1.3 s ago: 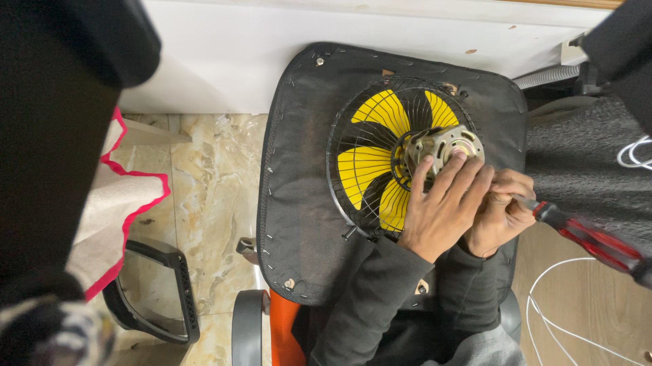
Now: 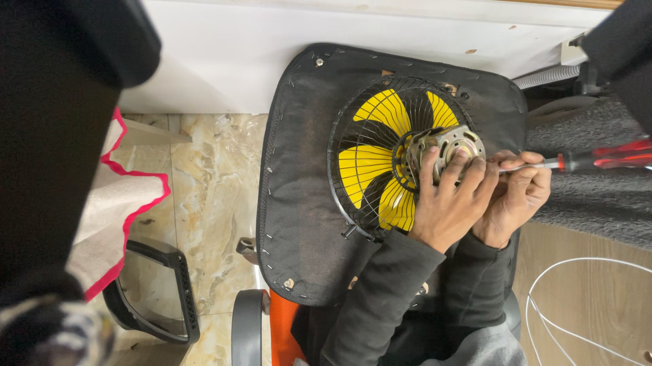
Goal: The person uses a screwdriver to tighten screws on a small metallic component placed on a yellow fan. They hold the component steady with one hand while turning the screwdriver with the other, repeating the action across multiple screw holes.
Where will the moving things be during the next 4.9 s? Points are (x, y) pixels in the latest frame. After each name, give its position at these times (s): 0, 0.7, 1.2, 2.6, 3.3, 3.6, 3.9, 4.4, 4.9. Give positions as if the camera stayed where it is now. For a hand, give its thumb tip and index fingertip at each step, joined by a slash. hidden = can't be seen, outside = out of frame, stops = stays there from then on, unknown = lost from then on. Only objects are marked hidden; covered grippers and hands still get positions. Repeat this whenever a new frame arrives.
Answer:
red and black screwdriver: (581, 161) (575, 171) (574, 163) (545, 139) (569, 197) (569, 201) stops
yellow and black caged fan with metal motor: (406, 160) (408, 158) (408, 157) (391, 157) (396, 158) stops
left hand: (484, 181)/(486, 162) (482, 183)/(486, 168) (481, 186)/(487, 169) (444, 175)/(438, 144) (452, 180)/(454, 158) (456, 180)/(459, 162) (464, 190)/(461, 177) (467, 196)/(468, 189) (469, 194)/(472, 184)
right hand: (532, 170)/(522, 159) (513, 175)/(500, 173) (510, 176)/(505, 177) (493, 172)/(497, 166) (500, 196)/(506, 191) (497, 200)/(502, 193) (498, 201)/(497, 192) (492, 192)/(494, 192) (491, 192)/(489, 189)

